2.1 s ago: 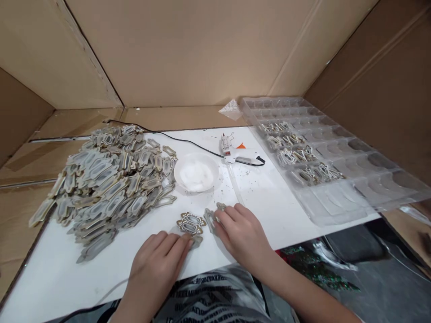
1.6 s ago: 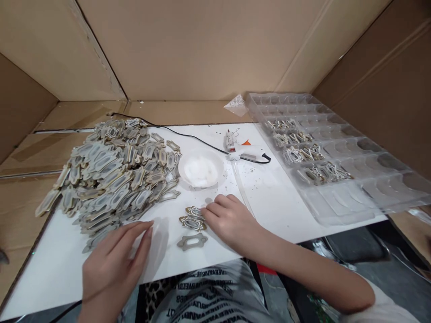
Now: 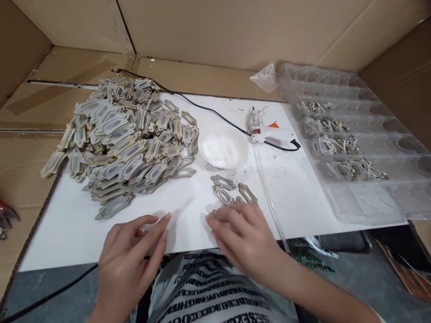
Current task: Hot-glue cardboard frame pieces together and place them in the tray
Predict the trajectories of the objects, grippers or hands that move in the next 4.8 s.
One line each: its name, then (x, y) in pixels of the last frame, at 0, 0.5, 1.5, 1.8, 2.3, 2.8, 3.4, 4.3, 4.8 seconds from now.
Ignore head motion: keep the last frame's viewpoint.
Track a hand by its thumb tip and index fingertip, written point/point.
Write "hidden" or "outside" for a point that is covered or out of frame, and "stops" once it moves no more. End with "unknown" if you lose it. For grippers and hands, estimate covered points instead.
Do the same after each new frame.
gray ornate cardboard frame piece: (204, 221) (204, 221) (217, 215) (216, 217) (216, 217) (220, 220) (220, 217) (216, 218) (221, 216)
left hand: (160, 232)/(169, 216) (172, 250)/(186, 245) (169, 242)/(179, 241) (180, 238)/(193, 236) (192, 228)/(210, 222) (192, 226)/(212, 220) (195, 232)/(212, 224) (196, 218)/(197, 214) (205, 198)/(205, 189)
right hand: (214, 226)/(208, 216) (207, 249)/(202, 248) (235, 213)/(228, 216) (235, 221)/(224, 216) (230, 230)/(218, 220) (228, 233)/(217, 221) (235, 221)/(226, 213) (218, 211)/(211, 206) (229, 185)/(235, 185)

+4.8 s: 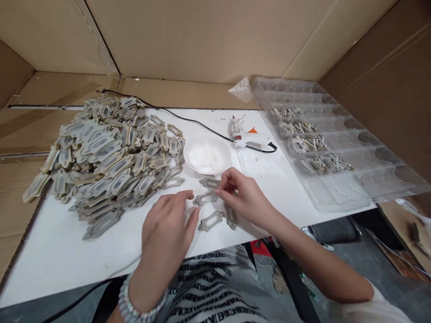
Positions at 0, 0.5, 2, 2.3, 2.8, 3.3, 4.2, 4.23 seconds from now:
left hand: (194, 206)/(194, 197) (195, 204)/(196, 197) (155, 216)/(139, 222) (157, 225)/(142, 218) (159, 238)/(148, 224) (146, 234)/(141, 231) (129, 243)/(131, 235) (129, 244)/(130, 235)
right hand: (217, 190)/(221, 189) (214, 193)/(218, 189) (217, 206)/(211, 195) (193, 208)/(184, 199) (181, 216)/(171, 203) (177, 239)/(167, 210) (176, 268)/(174, 237) (175, 272)/(173, 241)

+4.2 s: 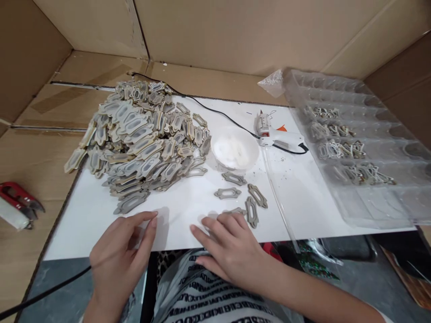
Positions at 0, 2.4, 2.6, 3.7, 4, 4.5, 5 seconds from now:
right hand: (195, 256)/(193, 227) (200, 251)/(198, 225) (200, 248)/(196, 229) (272, 206)/(268, 211) (265, 223)/(258, 229) (270, 202)/(266, 205) (260, 206)/(257, 213)

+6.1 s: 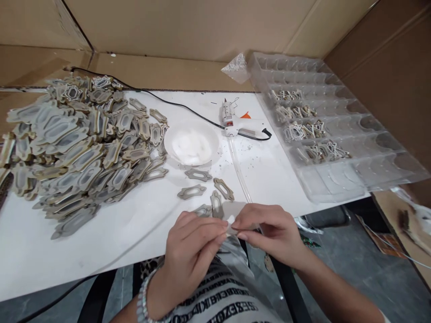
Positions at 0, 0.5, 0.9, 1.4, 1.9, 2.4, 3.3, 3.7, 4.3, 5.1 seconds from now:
left hand: (220, 233)/(228, 234) (241, 228)/(230, 232) (241, 221)/(232, 223) (239, 219)/(234, 220) (239, 231)/(233, 233) (146, 250)/(151, 242) (171, 256)/(177, 259) (180, 238)/(182, 227) (175, 239)/(182, 233) (173, 241)/(180, 237)
right hand: (235, 234)/(233, 234) (251, 193)/(243, 195) (238, 188)/(231, 193) (233, 187)/(228, 193) (233, 190)/(229, 195) (233, 197)/(224, 197) (198, 252)/(190, 249) (214, 186)/(211, 189) (206, 174)/(213, 188) (204, 175)/(211, 189)

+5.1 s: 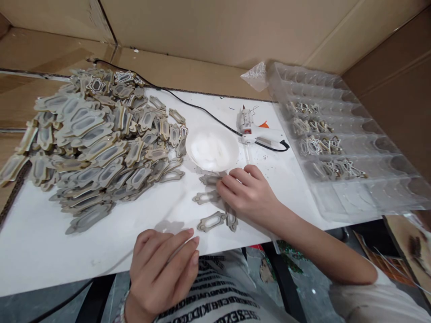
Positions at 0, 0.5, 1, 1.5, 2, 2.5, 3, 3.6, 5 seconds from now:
white hot glue gun: (251, 130) (251, 130) (251, 130) (250, 128) (261, 119) (366, 71) (325, 81) (294, 106) (270, 176)
gray ornate cardboard frame piece: (206, 197) (206, 197) (206, 197) (211, 195) (210, 195) (208, 195) (249, 142) (245, 157) (196, 130)
left hand: (189, 246)/(197, 243) (188, 244)/(197, 242) (196, 203)/(197, 195) (206, 197)/(213, 184) (206, 199)/(212, 183) (199, 197)/(203, 194) (238, 147)/(241, 139) (255, 163)/(243, 165) (198, 131)/(191, 136)
right hand: (223, 181)/(228, 195) (228, 181)/(225, 188) (274, 147)/(274, 128) (267, 139)/(261, 120) (268, 133)/(266, 114) (312, 112)/(315, 102) (276, 125)/(278, 113) (249, 150)/(254, 131) (250, 171)/(242, 172)

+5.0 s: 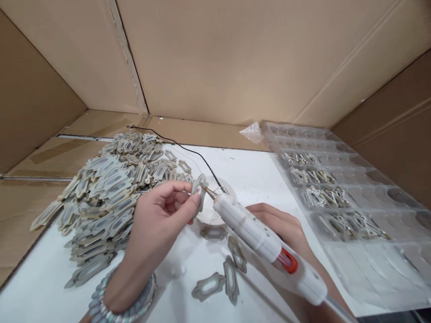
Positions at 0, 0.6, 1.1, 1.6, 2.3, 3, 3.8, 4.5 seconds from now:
white hot glue gun: (263, 242) (260, 240) (263, 240) (265, 231) (312, 198) (255, 246) (257, 243) (258, 244)
gray ornate cardboard frame piece: (199, 192) (197, 193) (197, 194) (197, 193) (209, 195) (191, 184) stops
left hand: (200, 195)/(195, 196) (198, 196)/(193, 201) (198, 196)/(194, 201) (192, 198)/(195, 201) (214, 197)/(206, 204) (192, 187)/(187, 192) (194, 190)/(192, 193) (192, 191)/(190, 195)
right hand: (246, 232)/(238, 233) (248, 229)/(240, 235) (250, 230)/(243, 239) (252, 226)/(250, 236) (270, 206)/(265, 198) (249, 234)/(237, 235) (247, 236)/(240, 239) (249, 238)/(242, 244)

